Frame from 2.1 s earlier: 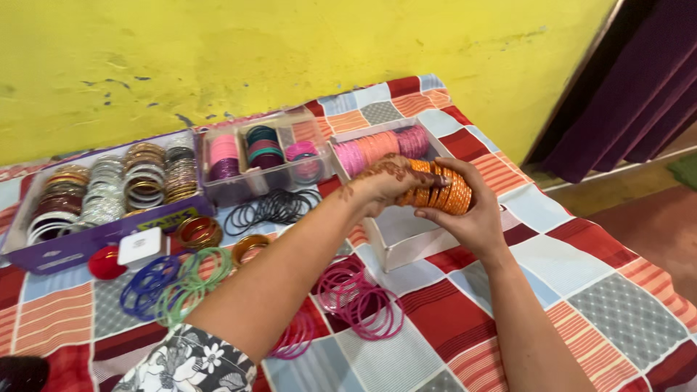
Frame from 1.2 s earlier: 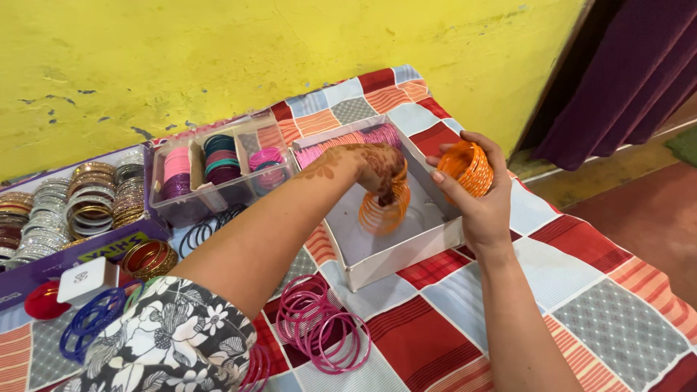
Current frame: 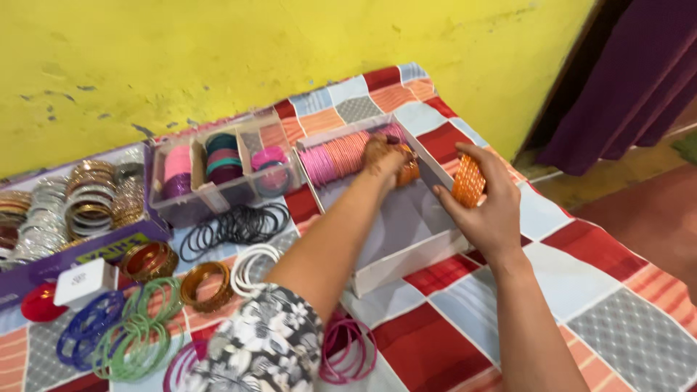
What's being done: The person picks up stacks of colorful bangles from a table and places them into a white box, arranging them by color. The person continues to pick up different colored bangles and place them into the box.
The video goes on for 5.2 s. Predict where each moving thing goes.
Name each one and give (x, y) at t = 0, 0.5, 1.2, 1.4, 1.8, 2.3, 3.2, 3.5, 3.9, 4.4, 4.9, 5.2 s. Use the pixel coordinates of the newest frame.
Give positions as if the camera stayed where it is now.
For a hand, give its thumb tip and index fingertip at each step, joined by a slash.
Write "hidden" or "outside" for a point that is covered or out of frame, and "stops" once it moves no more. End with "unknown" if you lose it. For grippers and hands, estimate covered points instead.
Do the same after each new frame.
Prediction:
stack of orange bangles: (469, 181) (472, 179) (473, 179) (472, 179) (473, 179) (474, 179) (472, 180) (459, 187) (432, 203) (389, 172) (400, 173) (401, 174)
left hand: (419, 146)/(403, 142) (423, 153)/(401, 142) (406, 139)/(398, 136) (407, 145)/(399, 139) (407, 143)/(398, 137) (409, 142)/(401, 135) (403, 143)/(389, 137) (445, 157)/(439, 179) (442, 208)/(444, 202) (385, 146)/(388, 160) (394, 151)/(403, 158) (396, 153)/(404, 160)
right hand: (437, 187)/(459, 146) (439, 186)/(462, 146) (439, 188)/(462, 146) (439, 189)/(462, 147) (439, 189)/(461, 147) (441, 188)/(463, 147) (439, 191)/(462, 148) (419, 208)/(471, 134) (396, 236)/(440, 146) (461, 179)/(474, 142) (459, 172)/(457, 152) (458, 171)/(451, 157)

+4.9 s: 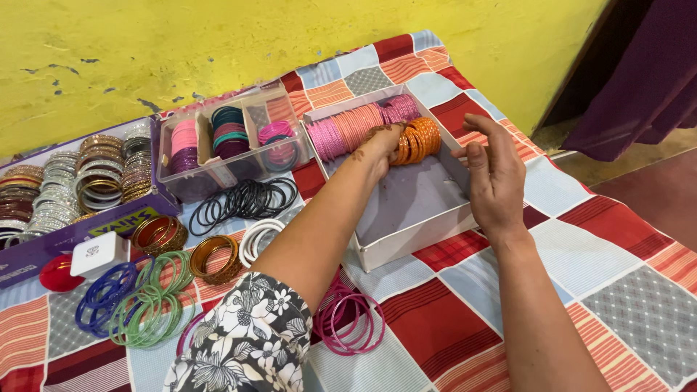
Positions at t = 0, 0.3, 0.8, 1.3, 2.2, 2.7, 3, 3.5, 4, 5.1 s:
stack of orange bangles: (407, 145) (408, 146) (409, 144) (409, 144) (406, 140) (417, 144) (416, 134) (406, 146) (385, 165) (395, 168)
left hand: (401, 121)/(410, 129) (403, 124)/(411, 132) (422, 132)/(410, 133) (413, 123)/(406, 127) (404, 125)/(384, 131) (431, 153)/(422, 102) (427, 146)/(415, 103) (427, 137)/(415, 95) (394, 96)/(368, 81) (387, 160)/(371, 156)
right hand: (471, 140)/(469, 118) (469, 139)/(462, 125) (463, 140)/(461, 127) (461, 140)/(457, 131) (455, 142)/(452, 135) (454, 144)/(451, 139) (453, 144)/(450, 140) (452, 147)/(447, 147) stops

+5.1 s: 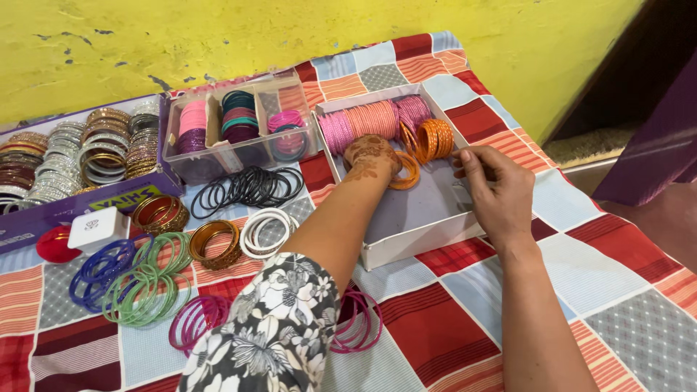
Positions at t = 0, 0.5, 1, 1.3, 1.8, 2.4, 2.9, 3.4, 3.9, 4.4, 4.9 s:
stack of orange bangles: (436, 139) (436, 139) (436, 139) (430, 136) (421, 147) (429, 132) (430, 141) stops
stack of orange bangles: (403, 170) (403, 160) (410, 164) (414, 164) (411, 163) (413, 153) (413, 156) (425, 148) (420, 147) (420, 148) (413, 150)
left hand: (396, 161)/(380, 156) (399, 144)/(387, 144) (414, 145)/(415, 147) (411, 150)/(403, 147) (423, 146)/(405, 144) (412, 135)/(396, 134) (410, 134)/(404, 141) (410, 113)/(406, 124) (391, 100)/(406, 115) (392, 98)/(415, 121) (396, 118)/(408, 102)
right hand: (463, 153)/(459, 155) (460, 156)/(457, 155) (444, 171)/(443, 162) (428, 134)/(424, 117) (405, 112)/(409, 110) (440, 140)/(454, 136) (438, 150)/(442, 133) (439, 130)/(439, 119) (422, 174)/(410, 123) (419, 170)/(408, 132) (421, 171)/(404, 132)

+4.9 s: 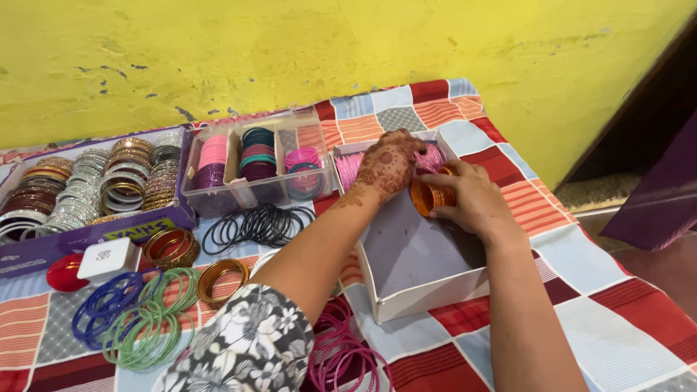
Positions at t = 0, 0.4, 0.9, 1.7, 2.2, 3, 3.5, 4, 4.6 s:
stack of orange bangles: (427, 197) (425, 197) (426, 196) (425, 195) (427, 196) (441, 193) stops
left hand: (410, 162)/(423, 147) (423, 171)/(426, 168) (417, 156)/(423, 149) (421, 165)/(418, 128) (425, 152)/(424, 124) (449, 210)/(438, 171) (443, 200)/(438, 157) (441, 208)/(444, 163) (442, 209)/(445, 158)
right hand: (434, 219)/(418, 178) (436, 219)/(417, 179) (438, 219)/(420, 179) (437, 217)/(420, 176) (434, 221)/(421, 175) (463, 232)/(449, 155) (452, 208)/(469, 155) (458, 210)/(468, 164) (453, 215)/(472, 165)

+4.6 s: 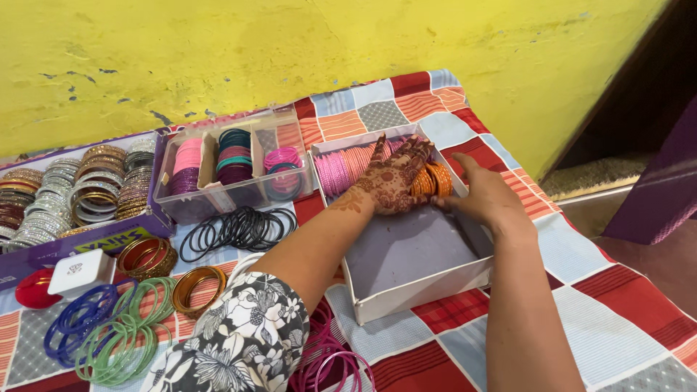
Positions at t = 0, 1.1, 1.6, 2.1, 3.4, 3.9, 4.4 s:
bunch of light green bangles: (125, 333) (125, 333) (125, 333) (135, 327) (187, 356) (193, 345) (176, 347)
left hand: (428, 202)/(429, 150) (369, 215)/(376, 154) (131, 296)/(146, 273) (141, 385)/(126, 337) (161, 333)/(139, 306) (174, 342)/(177, 338) (209, 361)/(210, 327)
right hand: (439, 208)/(457, 155) (386, 192)/(389, 141) (228, 316)/(199, 266) (207, 361)/(187, 337) (185, 389)/(163, 322) (192, 389)/(164, 334) outside/(145, 317)

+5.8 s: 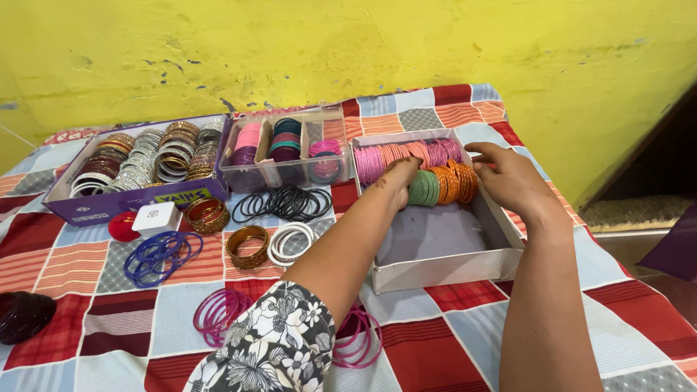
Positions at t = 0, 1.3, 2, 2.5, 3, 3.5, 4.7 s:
left hand: (419, 156)/(418, 164) (431, 142)/(436, 137) (445, 141)/(446, 119) (434, 176)/(450, 152) (442, 178)/(456, 157) (448, 180)/(457, 163) (441, 164)/(452, 152)
right hand: (474, 165)/(469, 148) (468, 218)/(441, 212) (460, 219)/(434, 204) (464, 225)/(438, 207) (449, 225)/(440, 217) (466, 218)/(449, 205) (470, 219)/(457, 211)

